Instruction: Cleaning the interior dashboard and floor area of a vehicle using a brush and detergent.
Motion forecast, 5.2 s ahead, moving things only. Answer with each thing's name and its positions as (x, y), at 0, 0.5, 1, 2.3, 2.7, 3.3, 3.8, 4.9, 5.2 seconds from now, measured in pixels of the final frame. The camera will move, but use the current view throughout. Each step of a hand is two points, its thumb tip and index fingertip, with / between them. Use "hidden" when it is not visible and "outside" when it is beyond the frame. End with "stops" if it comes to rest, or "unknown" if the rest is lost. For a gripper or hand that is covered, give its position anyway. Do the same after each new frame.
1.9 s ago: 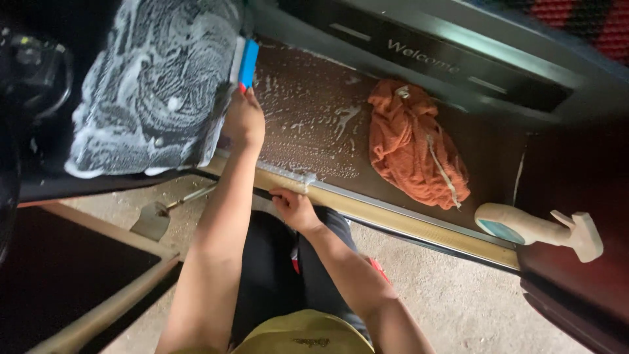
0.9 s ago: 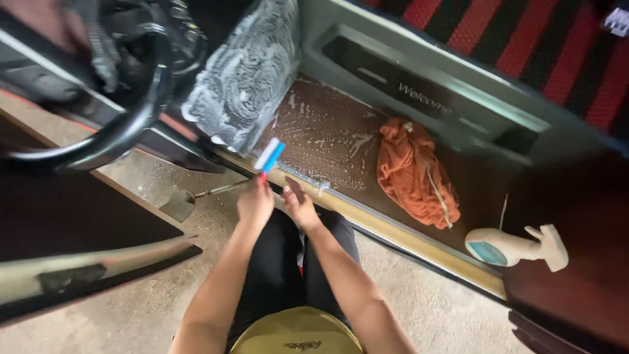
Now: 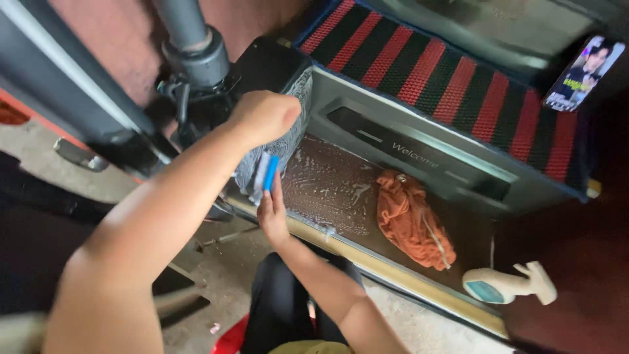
blue scrub brush with red handle: (268, 179) (278, 175) (278, 171) (282, 145) (279, 153) (308, 113) (309, 102) (319, 90) (312, 98)
left hand: (291, 111)/(287, 114) (292, 111)/(289, 107) (291, 111)/(292, 103) (293, 107)/(289, 111) (288, 103)/(287, 101) (287, 107)/(285, 107) (286, 101)/(283, 102) (291, 98)/(286, 94) (292, 104)/(288, 95)
right hand: (268, 189)/(280, 170) (272, 182)/(288, 166) (274, 176)/(289, 162) (279, 158)/(294, 137) (273, 169)/(288, 149) (303, 123)/(318, 105) (303, 116)/(317, 95) (314, 104)/(327, 87) (308, 112)/(321, 95)

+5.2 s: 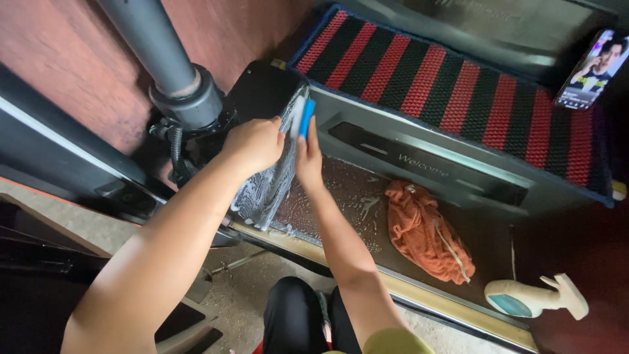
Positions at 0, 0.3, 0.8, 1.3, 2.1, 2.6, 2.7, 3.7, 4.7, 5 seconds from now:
blue scrub brush with red handle: (305, 123) (308, 138) (313, 152) (316, 157) (303, 156) (292, 174) (285, 165) (264, 221) (280, 229) (285, 229)
left hand: (281, 136)/(277, 126) (283, 138)/(276, 132) (280, 139)/(276, 139) (283, 144)/(280, 146) (277, 148)/(275, 148) (277, 148)/(276, 146) (279, 147)/(279, 135) (282, 136)/(283, 132) (277, 139)/(281, 136) (278, 139)/(282, 134)
right hand: (301, 138)/(314, 119) (306, 146)/(314, 132) (312, 158)/(318, 150) (312, 166)/(320, 156) (296, 168)/(305, 156) (283, 187)/(296, 169) (280, 174)/(294, 148) (265, 234)/(262, 221) (289, 231)/(267, 238) (302, 235)/(281, 235)

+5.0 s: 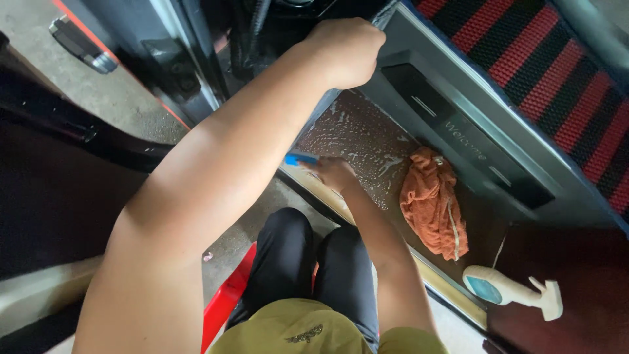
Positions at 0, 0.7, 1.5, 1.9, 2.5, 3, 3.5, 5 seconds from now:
blue scrub brush with red handle: (303, 160) (304, 157) (313, 134) (296, 149) (321, 117) (325, 115) (306, 128) (304, 175)
left hand: (362, 56)/(366, 52) (367, 75)/(371, 58) (367, 72)/(365, 63) (366, 70)/(361, 62) (366, 70)/(362, 63) (367, 68)/(370, 57) (364, 70)/(370, 57) (303, 193)/(299, 190)
right hand: (317, 172)/(297, 165) (300, 162)/(297, 168) (303, 145)/(320, 135) (288, 159)/(310, 141) (309, 133)/(337, 112) (306, 134)/(338, 111) (296, 145)/(324, 125) (317, 212)/(346, 187)

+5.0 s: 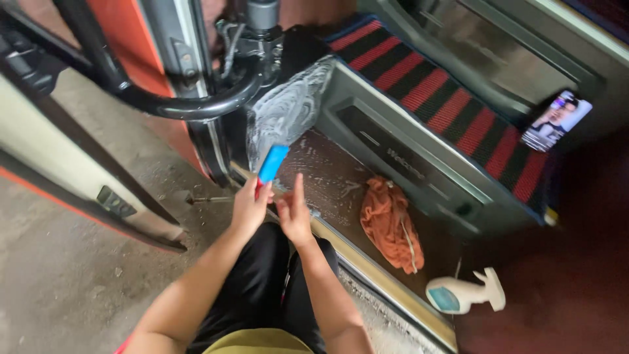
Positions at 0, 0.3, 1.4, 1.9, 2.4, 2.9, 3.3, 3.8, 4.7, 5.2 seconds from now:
blue scrub brush with red handle: (269, 169) (256, 140) (251, 141) (216, 123) (231, 129) (234, 125) (237, 114) (240, 126) (254, 142) (254, 153)
left hand: (269, 183)/(267, 184) (255, 157)/(243, 161) (248, 156)/(249, 166) (210, 122)/(220, 136) (227, 139)/(240, 152) (225, 124)/(236, 143) (231, 114)/(241, 129) (239, 139)/(248, 151) (253, 157)/(251, 165) (251, 165)/(240, 178)
right hand: (282, 201)/(303, 175) (294, 221)/(301, 202) (283, 218)/(285, 209) stops

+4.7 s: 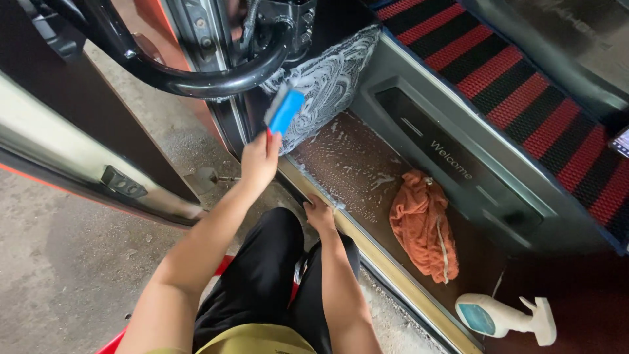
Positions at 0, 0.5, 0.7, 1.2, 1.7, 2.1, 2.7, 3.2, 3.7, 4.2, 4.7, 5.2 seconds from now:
blue scrub brush with red handle: (282, 117) (281, 129) (278, 102) (299, 131) (302, 137) (313, 140) (342, 149) (327, 122) (341, 106) (351, 115) (351, 117) (381, 88)
left hand: (278, 134)/(276, 142) (276, 141)/(263, 153) (274, 120)/(263, 129) (297, 153)/(292, 153) (299, 156)/(299, 152) (309, 160)/(307, 158) (307, 170)/(311, 151) (315, 158)/(330, 164) (318, 171)/(337, 176) (347, 189)/(323, 152) (343, 193)/(326, 155) (336, 180)/(317, 149)
right hand: (305, 203)/(308, 195) (306, 200)/(308, 194) (298, 195)/(303, 186) (294, 182)/(296, 177) (314, 178)/(308, 171) (309, 168)/(314, 154) (328, 156)/(326, 154) (327, 129)/(346, 119) (327, 121)/(350, 111) (339, 123)/(360, 116) (335, 132)/(360, 122) (350, 111)/(387, 96)

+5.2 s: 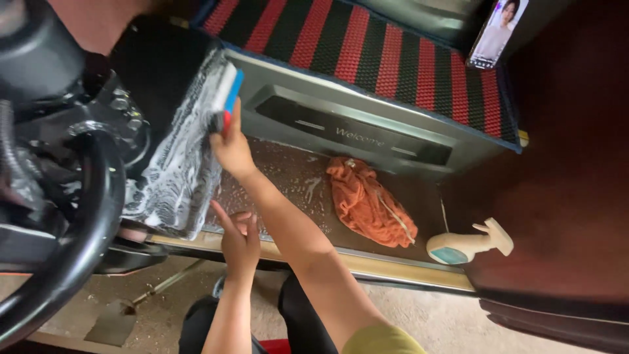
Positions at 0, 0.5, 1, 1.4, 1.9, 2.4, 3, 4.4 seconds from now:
blue scrub brush with red handle: (230, 95) (217, 118) (202, 130) (212, 134) (213, 69) (186, 131) (163, 112) (209, 154)
left hand: (253, 217)/(210, 202) (259, 216)/(214, 198) (276, 228)/(229, 199) (251, 209)/(192, 208) (254, 213)/(207, 198) (247, 208)/(214, 195) (248, 205)/(234, 193) (213, 219)/(233, 206)
right hand: (215, 137)/(242, 100) (212, 162)/(233, 119) (207, 168)/(215, 125) (211, 171)/(227, 133) (248, 109)/(221, 63) (238, 146)/(193, 115) (214, 151)/(174, 105) (200, 193)/(221, 155)

